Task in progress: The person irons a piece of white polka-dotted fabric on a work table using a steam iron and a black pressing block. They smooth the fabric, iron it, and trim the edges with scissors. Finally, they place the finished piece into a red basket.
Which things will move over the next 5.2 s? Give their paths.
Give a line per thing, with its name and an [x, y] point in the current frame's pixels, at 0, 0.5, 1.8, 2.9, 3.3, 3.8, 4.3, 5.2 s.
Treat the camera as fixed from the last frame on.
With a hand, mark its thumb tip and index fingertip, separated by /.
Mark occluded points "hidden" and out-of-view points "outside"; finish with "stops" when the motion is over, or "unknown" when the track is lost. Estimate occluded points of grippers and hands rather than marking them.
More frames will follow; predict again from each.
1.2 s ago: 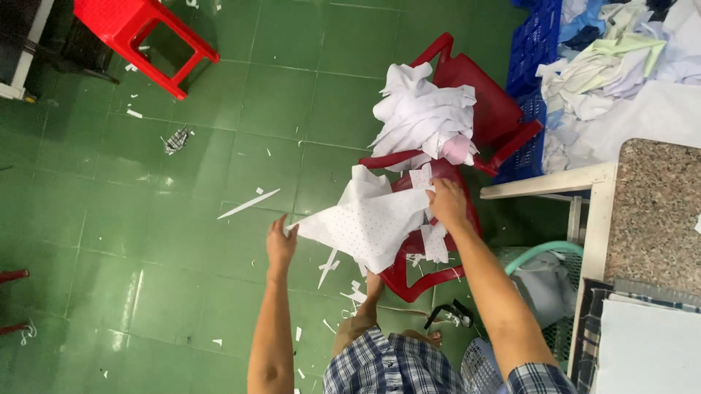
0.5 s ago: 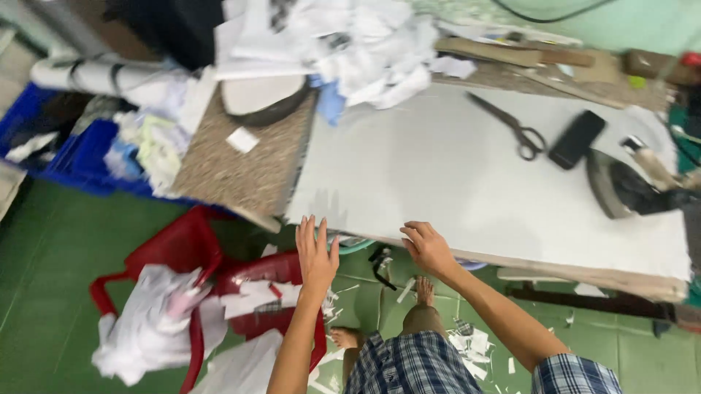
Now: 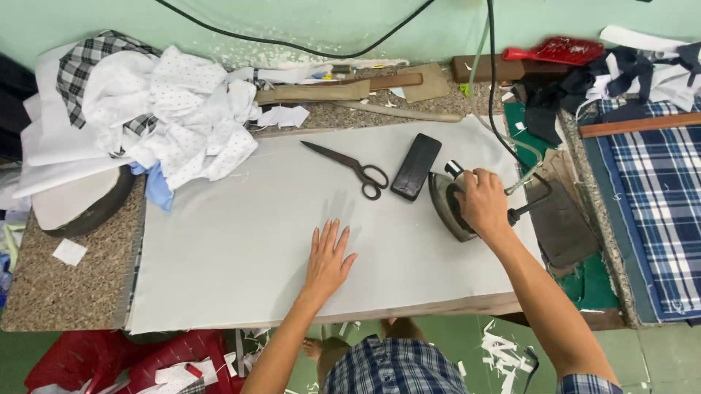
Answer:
steam iron: [460, 206] [462, 186] [465, 175] stops
black pressing block: [416, 166] [416, 164] [419, 149] stops
white polka-dotted fabric piece: [197, 148] [197, 148] [202, 150] [341, 219] [328, 207] [190, 184] [200, 190] [168, 186]
long white polka-dotted fabric piece: [181, 88] [181, 88] [181, 88] [181, 88] [181, 88] [181, 88] [195, 106] [224, 182]
white polka-dotted fabric piece: hidden hidden hidden [234, 102] [234, 102] [234, 102] [234, 102] [228, 116]
left hand: [357, 254]/[349, 228] [423, 219]/[411, 193] [225, 218]/[215, 208] [239, 225]/[223, 213] [248, 229]/[218, 213] [184, 193]/[155, 179] [195, 192]/[164, 178] [193, 191]/[165, 178]
right hand: [460, 195]/[467, 174] [458, 175]/[469, 157] [243, 153]/[262, 129] [425, 242]/[426, 230] [339, 209]/[345, 204] [187, 152]/[190, 137] [209, 166]/[216, 169] [250, 143]/[256, 142]

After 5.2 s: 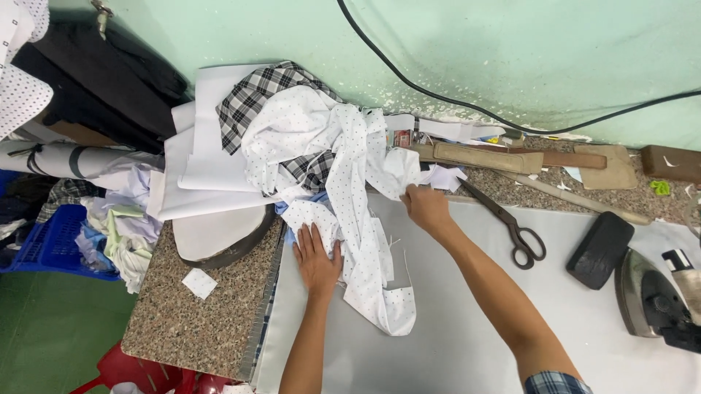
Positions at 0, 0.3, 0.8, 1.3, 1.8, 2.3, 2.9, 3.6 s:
long white polka-dotted fabric piece: [359, 224] [359, 224] [368, 224] [382, 246] [391, 254] [374, 235] outside outside
white polka-dotted fabric piece: [394, 170] [439, 252] [509, 324] [505, 324] [518, 329] [514, 330] outside [585, 309]
left hand: [337, 242]/[313, 224] [338, 243]/[313, 225] [405, 290]/[392, 264] [464, 330]/[444, 301] [436, 326]/[414, 299] [388, 291]/[362, 272] outside [389, 270]/[399, 267]
right hand: [406, 200]/[411, 199] [492, 319]/[500, 323] outside/[604, 378] [574, 375]/[576, 368] [591, 379]/[594, 374] [594, 389]/[596, 383] outside outside

